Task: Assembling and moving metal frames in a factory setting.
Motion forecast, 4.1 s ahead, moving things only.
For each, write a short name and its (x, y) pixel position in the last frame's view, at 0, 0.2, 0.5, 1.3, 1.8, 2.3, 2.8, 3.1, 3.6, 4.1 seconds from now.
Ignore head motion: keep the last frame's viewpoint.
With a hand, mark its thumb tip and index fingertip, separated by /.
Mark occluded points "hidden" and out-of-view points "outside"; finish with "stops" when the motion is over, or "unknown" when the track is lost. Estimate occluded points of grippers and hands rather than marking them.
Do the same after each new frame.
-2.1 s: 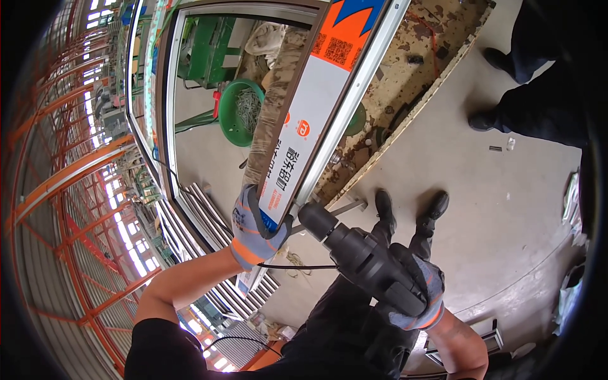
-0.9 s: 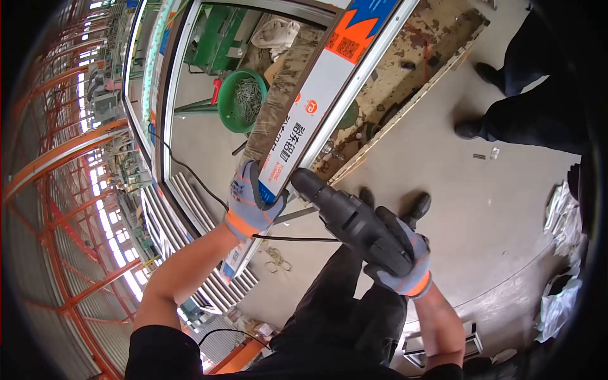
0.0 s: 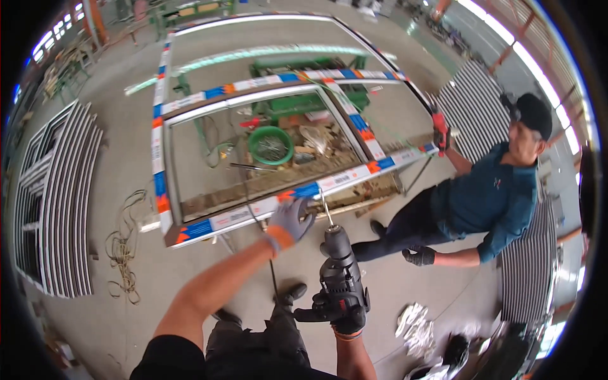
black corded electric drill: (340, 275) (250, 295) (116, 311) (64, 232) (52, 191) (64, 146) (95, 94) (108, 64) (151, 62) (247, 64)
left hand: (309, 218)/(305, 204) (202, 279)/(209, 258) (87, 297)/(95, 278) (48, 222)/(52, 217) (40, 179)/(43, 175) (60, 135)/(64, 130) (91, 83)/(94, 82) (109, 57)/(115, 57) (162, 58)/(166, 58) (172, 73)/(177, 68)
right hand: (358, 310)/(334, 278) (258, 328)/(261, 293) (149, 338)/(138, 300) (85, 259)/(73, 238) (62, 218)/(58, 194) (65, 166)/(64, 147) (93, 113)/(96, 99) (102, 83)/(112, 67) (134, 69)/(152, 61) (232, 64)/(250, 65)

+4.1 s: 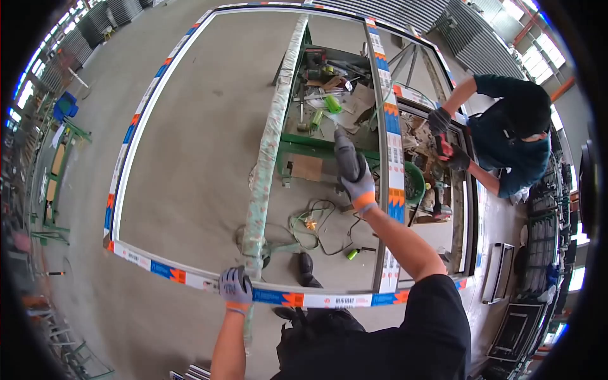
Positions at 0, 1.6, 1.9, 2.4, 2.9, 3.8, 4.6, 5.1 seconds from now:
black corded electric drill: (347, 157) hidden (352, 129) stops
left hand: (246, 279)/(238, 269) (246, 269)/(242, 268) (245, 259)/(239, 253) (232, 259)/(219, 251) (243, 265)/(236, 261) (239, 258)/(231, 257) stops
right hand: (339, 177)/(358, 154) (351, 294)/(358, 276) (374, 343)/(382, 336) (383, 335)/(387, 330) (397, 320)/(399, 317) (396, 294)/(398, 292) stops

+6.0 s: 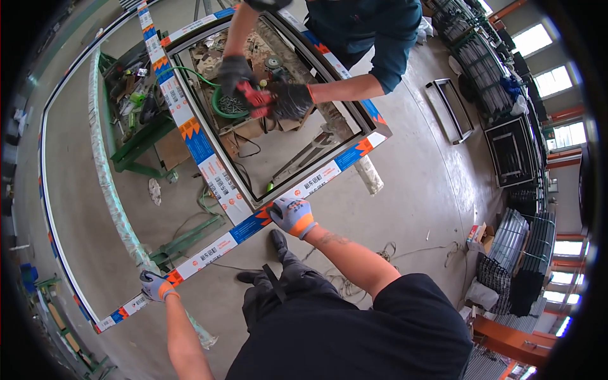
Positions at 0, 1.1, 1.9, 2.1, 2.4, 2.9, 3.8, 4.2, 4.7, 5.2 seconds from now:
large aluminium window frame with printed tape: (159, 138) (143, 131) (120, 169) (114, 163) (113, 161) (104, 161) (72, 194) (73, 166) (61, 152) (58, 112)
left hand: (145, 273)/(144, 276) (151, 268)/(150, 271) outside outside outside (191, 379)/(193, 379) (106, 341)/(108, 341) (91, 319)/(94, 320) (61, 266)/(62, 269) (49, 188)/(50, 189)
right hand: (271, 212)/(278, 207) (278, 206)/(286, 207) (177, 268)/(168, 253) (178, 270)/(167, 255) (179, 269)/(173, 253) (162, 266)/(164, 252) (96, 295)/(97, 287) (62, 256)/(65, 246) (62, 239)/(66, 236) (59, 219)/(62, 218)

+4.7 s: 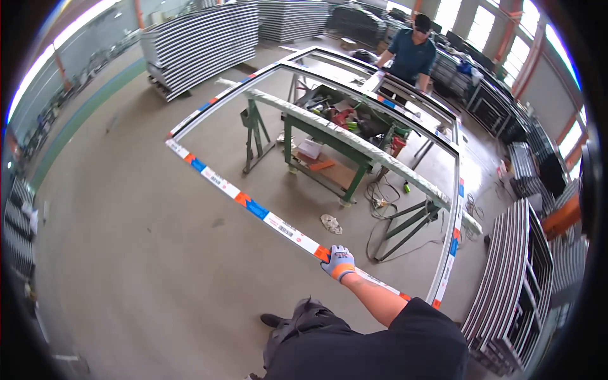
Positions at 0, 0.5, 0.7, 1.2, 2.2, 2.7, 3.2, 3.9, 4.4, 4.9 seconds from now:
large aluminium window frame with printed tape: (347, 138) (305, 111) (292, 105) (253, 75) (198, 23) (181, 16) (174, 14) (166, 14) (161, 16) (158, 19)
left hand: (235, 358)/(237, 362) (189, 248)/(191, 250) (196, 236)/(200, 238) (211, 148)/(217, 149) (179, 61)/(185, 64) (170, 37)/(175, 40) (167, 29)/(170, 31) (163, 23)/(164, 24) (159, 24)/(160, 25) (156, 32)/(157, 32)
right hand: (323, 262)/(332, 252) (297, 245)/(306, 240) (292, 244)/(299, 240) (250, 181)/(258, 176) (190, 69)/(196, 64) (183, 41)/(186, 36) (179, 32)/(181, 27) (170, 20)/(171, 17) (163, 20)/(164, 18) (154, 25)/(155, 22)

